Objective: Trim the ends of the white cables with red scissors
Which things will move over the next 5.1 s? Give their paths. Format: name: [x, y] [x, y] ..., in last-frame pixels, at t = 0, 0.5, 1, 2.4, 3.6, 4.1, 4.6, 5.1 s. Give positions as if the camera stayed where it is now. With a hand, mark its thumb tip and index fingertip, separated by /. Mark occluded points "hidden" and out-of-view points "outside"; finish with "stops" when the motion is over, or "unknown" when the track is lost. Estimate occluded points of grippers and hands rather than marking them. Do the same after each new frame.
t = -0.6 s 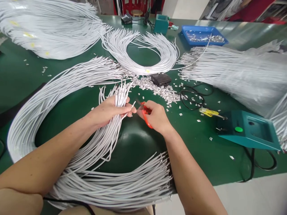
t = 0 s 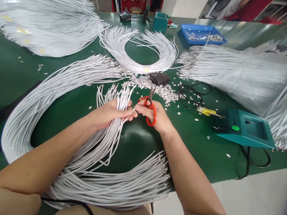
red-handled scissors: [149, 106] [152, 103] [157, 102] [139, 111] [155, 104] [141, 110] [142, 107] [141, 109]
left hand: [136, 111]/[130, 109] [136, 110]/[128, 105] [136, 112]/[133, 106] [134, 108]/[128, 104] [135, 108]/[129, 102] [133, 105]/[133, 99] [133, 107]/[129, 108] [133, 108]/[129, 109]
right hand: [136, 105]/[136, 111] [139, 99]/[140, 106] [145, 96]/[144, 100] [137, 110]/[143, 117] [140, 100]/[144, 108] [139, 109]/[143, 114] [138, 105]/[145, 113] [142, 107]/[145, 113]

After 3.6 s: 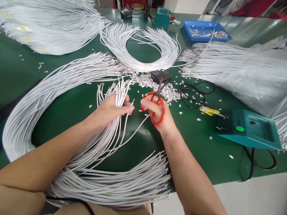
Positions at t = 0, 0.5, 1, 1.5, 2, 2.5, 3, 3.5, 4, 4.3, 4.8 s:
red-handled scissors: [156, 103] [141, 109] [143, 106] [142, 108] [148, 107] [142, 111] [146, 108] [140, 113] [137, 113] stops
left hand: [135, 108]/[130, 101] [133, 104]/[133, 98] [133, 106]/[129, 108] [133, 107]/[130, 108] [136, 112]/[134, 106] [133, 118]/[139, 99] [133, 113]/[126, 106] [131, 108]/[124, 105] [129, 109]/[124, 106] stops
right hand: [141, 99]/[144, 107] [140, 108]/[144, 114] [138, 105]/[146, 112] [142, 106]/[146, 112] [133, 105]/[134, 108] [131, 109]/[133, 112] [131, 107]/[135, 113] [129, 115]/[141, 119] [133, 114]/[140, 119] stops

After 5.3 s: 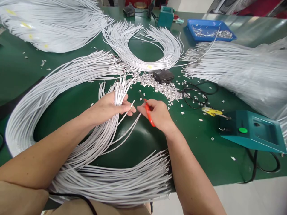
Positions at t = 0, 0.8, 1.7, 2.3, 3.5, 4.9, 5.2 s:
red-handled scissors: [147, 109] [153, 106] [159, 103] [147, 107] [142, 109] [151, 106] [152, 105]
bunch of white cables: [107, 131] [108, 132] [116, 131] [109, 131] [109, 131] [113, 133] [113, 133]
left hand: [132, 108]/[126, 105] [133, 109]/[126, 103] [138, 111]/[135, 111] [135, 104]/[124, 102] [135, 104]/[126, 101] [138, 111]/[130, 106] [137, 110]/[129, 106]
right hand: [136, 108]/[140, 111] [137, 102]/[142, 111] [144, 97]/[145, 101] [138, 105]/[144, 110] [138, 109]/[145, 115] [139, 104]/[137, 103] [139, 102]/[137, 105]

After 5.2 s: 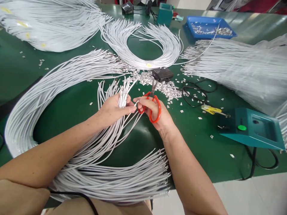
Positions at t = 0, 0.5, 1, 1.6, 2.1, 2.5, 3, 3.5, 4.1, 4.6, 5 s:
red-handled scissors: [152, 103] [149, 104] [150, 104] [141, 106] [142, 107] [146, 104] [152, 103] [165, 98] [152, 104] [150, 105] [141, 108]
bunch of white cables: [112, 132] [112, 134] [108, 130] [108, 130] [107, 131] [108, 130] [111, 131] [112, 130] [111, 133] [111, 132] [107, 130]
left hand: [136, 109]/[128, 104] [136, 110]/[127, 106] [133, 102]/[133, 91] [133, 104]/[134, 94] [131, 105]/[131, 99] [133, 105]/[132, 96] [138, 108]/[137, 95] [133, 111]/[133, 102] [140, 112]/[135, 108] [138, 110]/[130, 105] [135, 106]/[127, 101]
right hand: [138, 101]/[137, 104] [137, 102]/[136, 102] [141, 100]/[142, 104] [143, 104]/[144, 109] [148, 104]/[148, 111] [138, 103]/[145, 109] [140, 94]/[139, 106] [152, 89]/[153, 97] [137, 102]/[137, 105] [135, 103]/[137, 105] [136, 107]/[148, 113]

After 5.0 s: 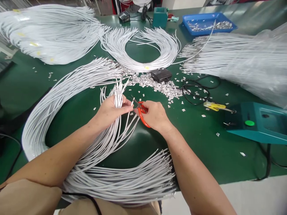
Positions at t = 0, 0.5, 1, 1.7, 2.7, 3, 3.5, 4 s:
red-handled scissors: [141, 109] [140, 110] [140, 109] [151, 104] [148, 105] [153, 103] [141, 108] [143, 106]
left hand: [134, 108]/[127, 104] [134, 108]/[127, 105] [133, 106]/[124, 104] [138, 111]/[127, 110] [137, 111]/[128, 108] [134, 106]/[134, 96] [133, 106]/[132, 102] [133, 107]/[129, 107]
right hand: [137, 109]/[148, 114] [138, 109]/[144, 115] [139, 108]/[144, 115] [136, 103]/[136, 107] [137, 105]/[137, 106] [141, 101]/[143, 107] [140, 107]/[144, 112] [138, 105]/[146, 111]

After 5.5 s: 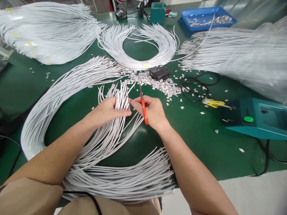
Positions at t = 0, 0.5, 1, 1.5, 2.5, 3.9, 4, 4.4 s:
red-handled scissors: [143, 105] [145, 104] [139, 109] [138, 109] [143, 104] [147, 102] [146, 104] [149, 102]
left hand: [131, 112]/[131, 105] [132, 108]/[121, 107] [130, 105]/[120, 105] [130, 107]/[121, 105] [134, 110]/[125, 106] [132, 109]/[131, 105] [132, 109]/[131, 106] [132, 106]/[123, 106]
right hand: [133, 103]/[133, 105] [129, 104]/[130, 104] [135, 110]/[143, 113] [137, 110]/[142, 115] [131, 105]/[131, 105] [134, 100]/[133, 102] [134, 102]/[133, 103] [135, 98]/[134, 101]

